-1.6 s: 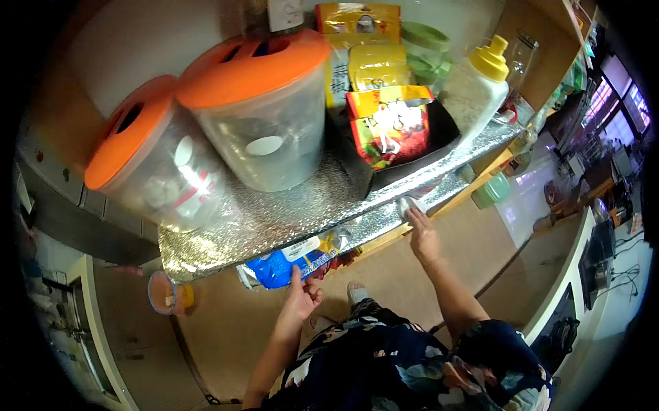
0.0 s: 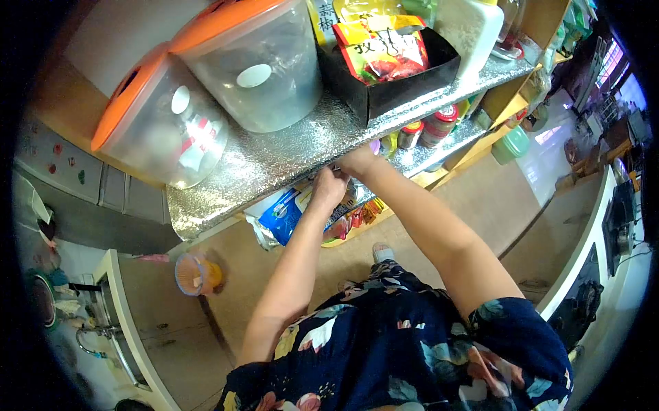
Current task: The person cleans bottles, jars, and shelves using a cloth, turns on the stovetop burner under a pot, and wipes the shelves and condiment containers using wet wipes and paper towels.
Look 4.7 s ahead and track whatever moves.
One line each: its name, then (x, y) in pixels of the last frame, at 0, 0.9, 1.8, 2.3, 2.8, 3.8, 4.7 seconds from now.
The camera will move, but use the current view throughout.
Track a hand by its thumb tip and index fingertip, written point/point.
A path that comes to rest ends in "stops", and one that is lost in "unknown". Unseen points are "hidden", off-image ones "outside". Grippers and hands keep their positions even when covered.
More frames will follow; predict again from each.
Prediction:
white paper towel roll: (263, 207) (263, 207) (263, 207) (263, 207) (263, 207) (262, 200) (249, 270)
crumpled white wet wipe: hidden (353, 160) hidden hidden hidden hidden (289, 198)
left hand: (346, 167)/(341, 157) (306, 158)/(296, 143) (309, 149)/(291, 139) (310, 173)/(291, 158) (286, 181)/(295, 168) (263, 204)/(225, 208) (263, 273)/(242, 266)
right hand: (328, 148)/(324, 136) (330, 128)/(327, 115) (304, 145)/(299, 129) (316, 166)/(308, 156) (262, 182)/(263, 165) (274, 193)/(270, 180) (290, 200)/(282, 189)

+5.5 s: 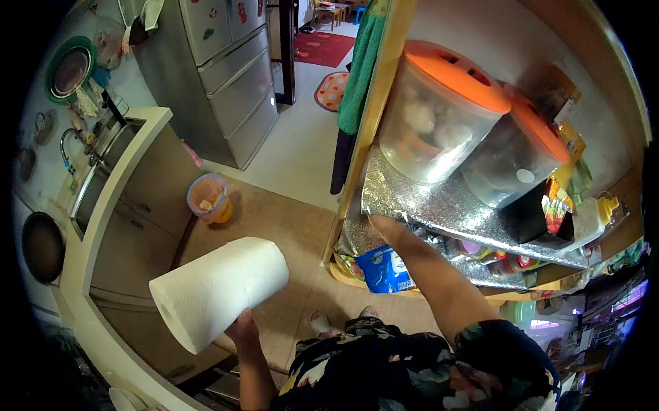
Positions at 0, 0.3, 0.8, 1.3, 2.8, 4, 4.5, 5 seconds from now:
white paper towel roll: (219, 291) (224, 283) (227, 278) (232, 275) (227, 285) (225, 287) (244, 273) (338, 238)
crumpled white wet wipe: (371, 230) (359, 228) hidden hidden (344, 222) (358, 224) (364, 232) (432, 254)
left hand: (243, 308)/(220, 290) (248, 297)/(223, 281) (252, 291)/(227, 275) (255, 291)/(232, 274) (253, 303)/(229, 285) (253, 303)/(222, 282) (271, 292)/(243, 270) (358, 250)/(348, 226)
right hand: (368, 219)/(365, 218) (367, 227)/(363, 225) (377, 216)/(374, 213) (373, 217)/(370, 213) (348, 226)/(347, 220) (362, 222)/(363, 220) (367, 235)/(365, 237) (438, 262)/(437, 256)

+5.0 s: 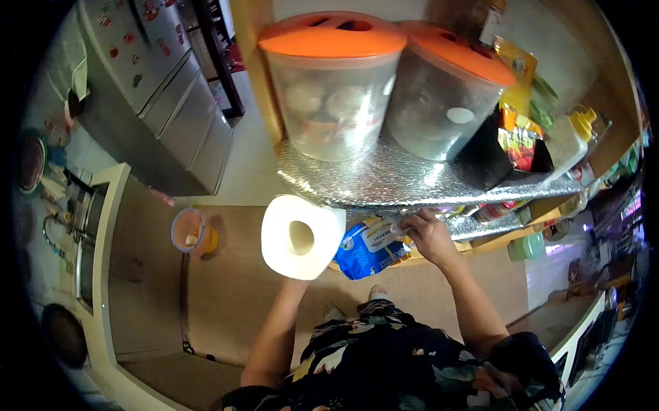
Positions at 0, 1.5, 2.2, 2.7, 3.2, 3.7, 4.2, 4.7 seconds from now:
white paper towel roll: (303, 236) hidden hidden hidden hidden hidden (363, 201) (363, 201)
blue wet wipes pack: (373, 246) (354, 258) (263, 284) (318, 274) (371, 242) (374, 229) (370, 225) (379, 228)
crumpled white wet wipe: (399, 225) (461, 232) (320, 239) (367, 233) (447, 242) (439, 233) (504, 242) (505, 238)
left hand: (323, 242)/(306, 222) (332, 265)/(327, 263) (249, 310)/(245, 296) (290, 290)/(285, 276) (347, 233)/(345, 222) (392, 267)/(403, 248) (385, 263)/(393, 247) (427, 285)/(438, 278)
right hand: (408, 231)/(405, 225) (460, 239)/(461, 232) (329, 249)/(328, 243) (364, 250)/(361, 238) (451, 248)/(451, 243) (439, 248)/(437, 238) (503, 245)/(504, 242) (499, 240)/(501, 234)

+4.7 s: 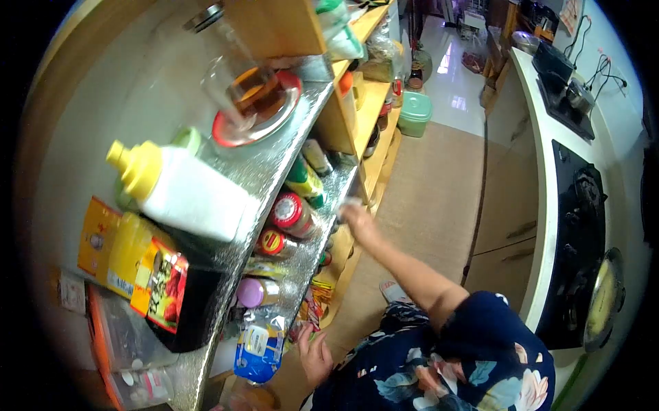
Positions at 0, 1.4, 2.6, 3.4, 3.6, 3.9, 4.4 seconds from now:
crumpled white wet wipe: (348, 209) (334, 288) (318, 299) (344, 301) (343, 312) (349, 320) (358, 314)
left hand: (323, 345)/(322, 335) (297, 305)/(291, 290) (308, 286)/(305, 283) (309, 297)/(310, 286) (318, 297)/(319, 286) (317, 296)/(325, 290) (351, 317)/(353, 308)
right hand: (345, 219)/(340, 212) (347, 281)/(333, 270) (351, 306)/(349, 287) (382, 270)/(377, 261) (371, 320)/(366, 293) (376, 319)/(373, 314) (360, 318)/(351, 305)

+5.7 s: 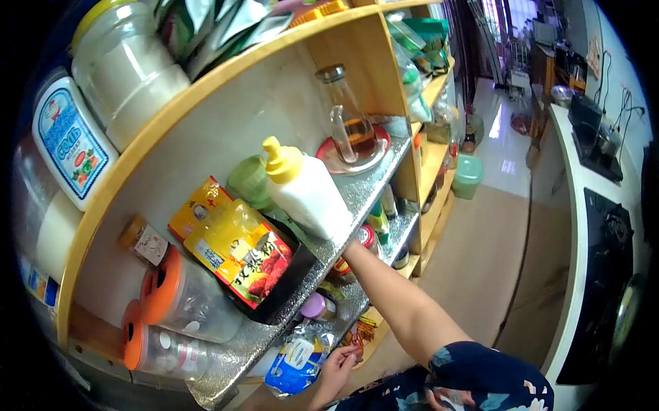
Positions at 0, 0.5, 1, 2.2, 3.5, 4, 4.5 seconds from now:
crumpled white wet wipe: hidden hidden hidden hidden (422, 278) (433, 370) (436, 386)
left hand: (354, 355)/(355, 348) (351, 352)/(351, 345) (346, 356)/(348, 350) (352, 357)/(354, 350) (358, 374)/(359, 366) (365, 405)/(379, 402) (383, 392)/(393, 387)
right hand: (323, 185)/(310, 180) (312, 173)/(303, 169) (315, 199)/(313, 191) (320, 205)/(322, 192) (424, 276)/(423, 274) (434, 366)/(431, 365) (443, 380)/(436, 383)

